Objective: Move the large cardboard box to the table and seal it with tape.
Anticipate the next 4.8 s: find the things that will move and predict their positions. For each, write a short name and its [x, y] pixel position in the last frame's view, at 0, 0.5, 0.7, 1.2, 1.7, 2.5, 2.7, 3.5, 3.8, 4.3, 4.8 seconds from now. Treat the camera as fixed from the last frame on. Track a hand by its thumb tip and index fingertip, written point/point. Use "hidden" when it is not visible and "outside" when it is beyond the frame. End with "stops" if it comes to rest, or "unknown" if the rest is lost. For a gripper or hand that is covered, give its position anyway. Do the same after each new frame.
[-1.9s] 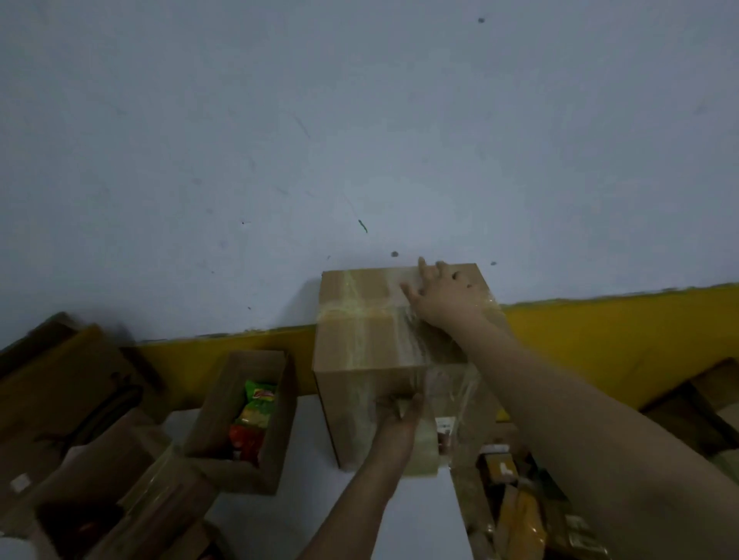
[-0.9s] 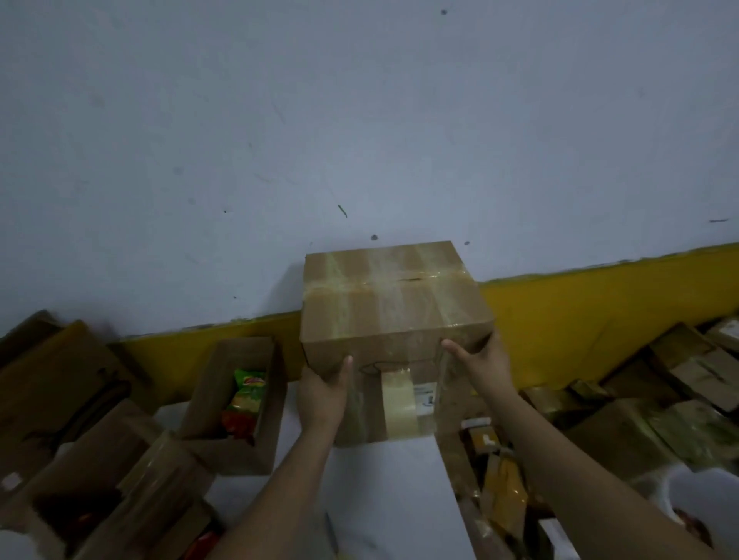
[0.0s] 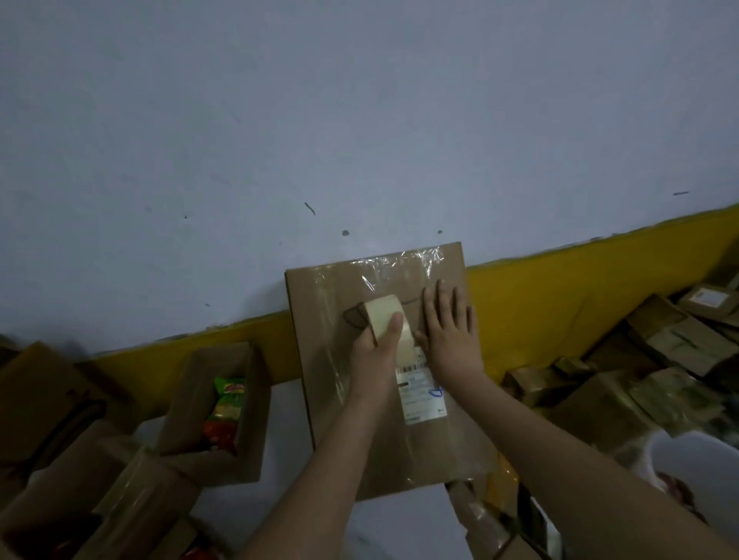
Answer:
large taped cardboard box: [390, 369] [379, 360] [375, 358] [377, 361] [377, 358] [391, 371] [379, 364] [395, 383] [400, 422] [391, 414] [398, 408]
roll of clear packing tape: [389, 329] [437, 494] [446, 498] [439, 497] [434, 533] outside stops
left hand: [401, 317]/[407, 325] [441, 453]/[447, 479] [445, 451]/[450, 472] [462, 482]/[434, 476] [433, 497]/[445, 523] [373, 370]/[369, 390] [356, 381]/[348, 368] [350, 457]/[335, 480] [347, 462]/[327, 483] [365, 506]/[331, 492] [328, 378]/[316, 381]
right hand: [414, 330]/[435, 287] [421, 331]/[426, 282] [421, 331]/[426, 284] [421, 332]/[427, 283] [413, 326]/[423, 282] [370, 282]/[371, 247] [375, 349]/[375, 309] [457, 397]/[488, 392] [460, 400]/[480, 386] [483, 438]/[496, 448] [464, 320]/[495, 315]

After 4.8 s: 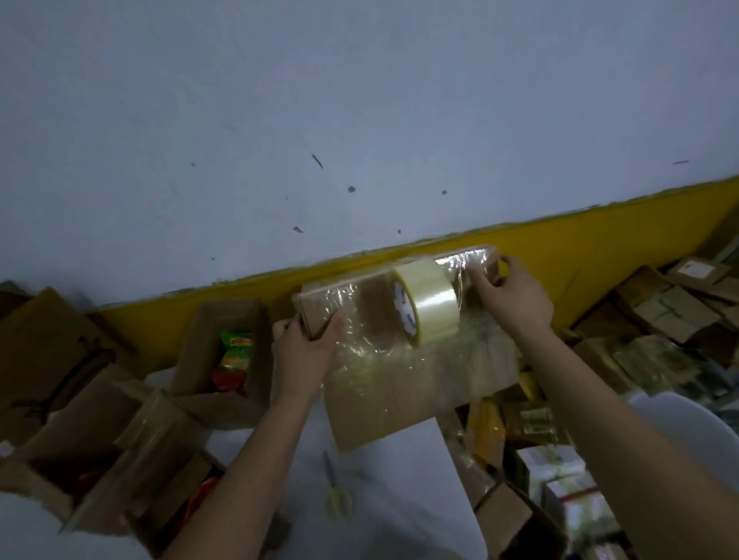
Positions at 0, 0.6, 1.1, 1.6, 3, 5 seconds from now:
large taped cardboard box: [404, 344] [388, 273] [383, 262] [385, 261] [382, 258] [376, 325]
roll of clear packing tape: [424, 301] [387, 211] [417, 289] [416, 349] [396, 301] [355, 254]
left hand: [338, 315]/[326, 321] [338, 231]/[300, 208] [341, 217]/[295, 202] [340, 211]/[297, 198] [336, 277]/[316, 290] [354, 339]/[331, 336]
right hand: [470, 263]/[499, 261] [385, 211]/[385, 217] [410, 256]/[414, 272] [416, 299]/[417, 332] [440, 242]/[458, 239] [360, 244]/[366, 251]

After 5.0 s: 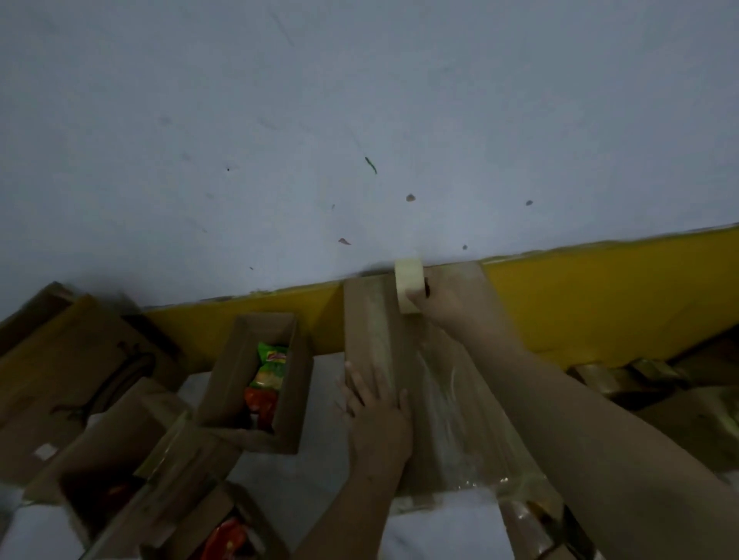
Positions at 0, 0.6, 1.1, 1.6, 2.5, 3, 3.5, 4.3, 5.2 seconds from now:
large taped cardboard box: [430, 387] [444, 397] [437, 402] [437, 402] [437, 402] [413, 422] [398, 443] [390, 429] [390, 429]
roll of clear packing tape: [410, 285] [430, 394] [442, 386] [457, 381] [439, 387] [477, 545] [507, 541] outside outside
yellow-handled scissors: outside outside outside [353, 553] [516, 401] [478, 403] [450, 416] [558, 486] outside
left hand: [401, 392]/[374, 378] [405, 395]/[371, 360] [348, 431]/[335, 410] [329, 517]/[330, 495] [449, 382]/[449, 403] [481, 510]/[498, 541] [517, 527]/[517, 517] outside outside
right hand: [417, 280]/[424, 286] [439, 389]/[447, 413] [454, 419]/[455, 421] outside [513, 389]/[513, 404] [467, 395]/[470, 406] [447, 408]/[453, 406] [562, 497]/[546, 474] [555, 558]/outside

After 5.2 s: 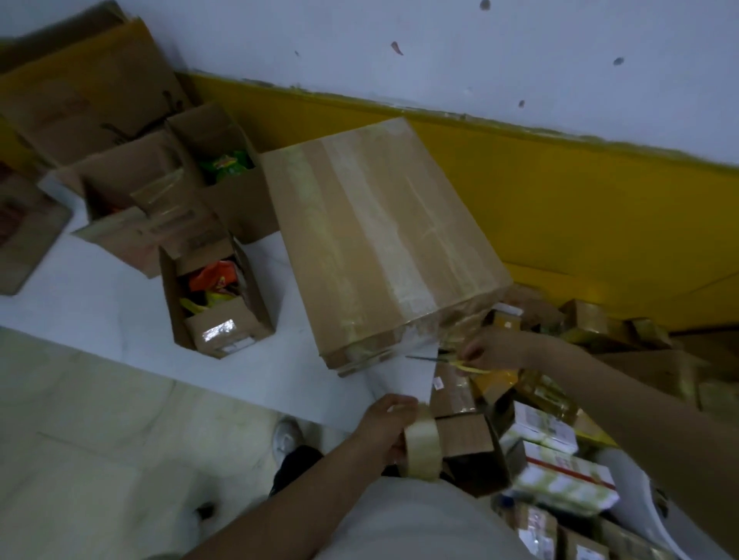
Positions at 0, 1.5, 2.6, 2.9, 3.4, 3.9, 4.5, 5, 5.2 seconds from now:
large taped cardboard box: [379, 245] [379, 245] [375, 247] [376, 247] [372, 253] [391, 206] [411, 195] [448, 222] [431, 236]
roll of clear packing tape: [420, 442] [246, 424] stops
yellow-handled scissors: [453, 363] [304, 371] stops
left hand: [416, 404]/[419, 402] [235, 388]/[219, 394] [314, 273]/[314, 284] [347, 267]/[335, 243] [334, 253]/[297, 267] [336, 198]/[308, 181] [431, 207]/[429, 162] [393, 191]/[384, 193] [390, 173]/[394, 161]
right hand: [460, 362]/[470, 376] [237, 366]/[252, 367] [416, 286]/[437, 275] [415, 307]/[421, 278] [465, 241]/[493, 210] [503, 213]/[498, 230] [485, 249]/[491, 256] [530, 232]/[480, 239] [485, 270]/[473, 274]

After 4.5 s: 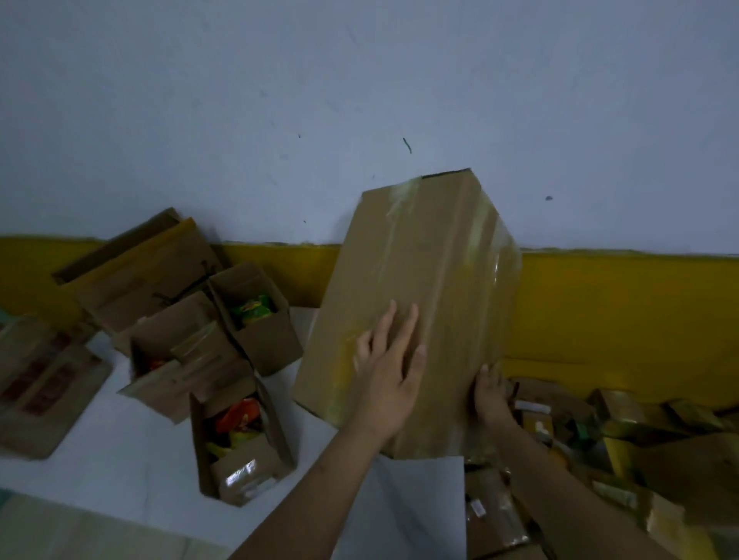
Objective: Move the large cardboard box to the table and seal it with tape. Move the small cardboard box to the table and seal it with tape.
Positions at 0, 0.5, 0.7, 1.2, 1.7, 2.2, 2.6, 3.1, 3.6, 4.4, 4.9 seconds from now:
large taped cardboard box: [410, 318] [446, 337] [433, 352] [435, 382] [426, 380] [409, 343] [415, 338] [437, 338] stops
small cardboard box with red and yellow packets: [240, 439] [240, 439] [240, 439] [240, 439] [240, 439] [240, 439] [240, 439] [240, 439] [233, 430] [225, 433] [210, 439]
left hand: [421, 340]/[414, 304] [391, 324]/[385, 324] [386, 315]/[389, 303] [390, 377]/[349, 342] [353, 370]/[345, 379] [330, 324]/[331, 335] [316, 330]/[327, 342] [186, 433]/[174, 433] [200, 440]/[200, 433] [193, 444]/[195, 436] [188, 412]/[201, 386]
right hand: [483, 360]/[492, 364] [515, 342]/[475, 353] [487, 380]/[476, 386] [515, 344]/[493, 372] [493, 357]/[507, 365] [459, 305]/[474, 321] [465, 308]/[481, 323] [268, 422]/[276, 407] [258, 395]/[265, 403] [256, 404]/[251, 412] [242, 433]/[238, 426]

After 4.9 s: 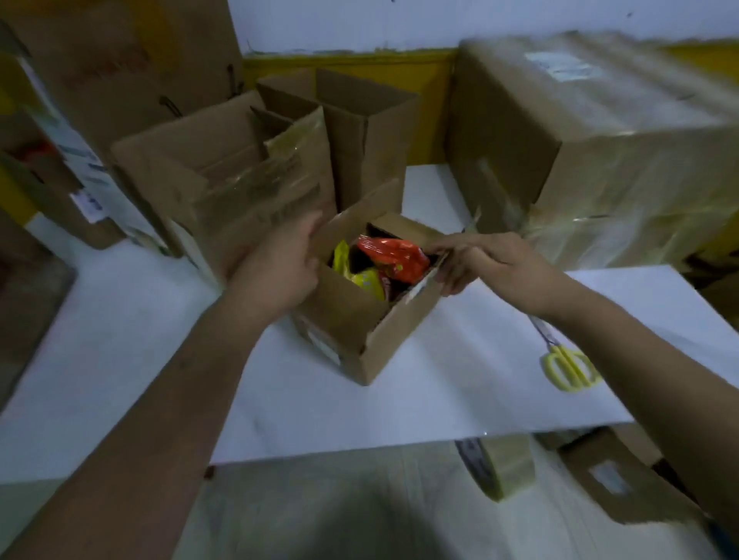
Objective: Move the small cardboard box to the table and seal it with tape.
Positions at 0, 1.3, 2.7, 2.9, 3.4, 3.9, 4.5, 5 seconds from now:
roll of clear packing tape: [497, 464] [497, 464] [547, 559] [604, 491] [540, 388] [462, 439] [413, 441] [408, 415]
small cardboard box with red and yellow packets: [369, 289] [395, 319] [406, 355] [394, 396] [383, 339] [378, 314] [373, 322] [372, 303]
left hand: [313, 256]/[324, 215] [420, 327]/[411, 314] [416, 407]/[415, 404] [432, 367]/[415, 360] [429, 356]/[423, 362] [403, 352]/[390, 345] [378, 285]/[398, 334] [385, 319]/[377, 325]
right hand: [456, 246]/[428, 250] [437, 321]/[434, 297] [586, 483]/[554, 477] [671, 400]/[624, 401] [560, 311]/[529, 309] [450, 368]/[436, 375] [400, 378]/[393, 388] [401, 359]/[404, 360]

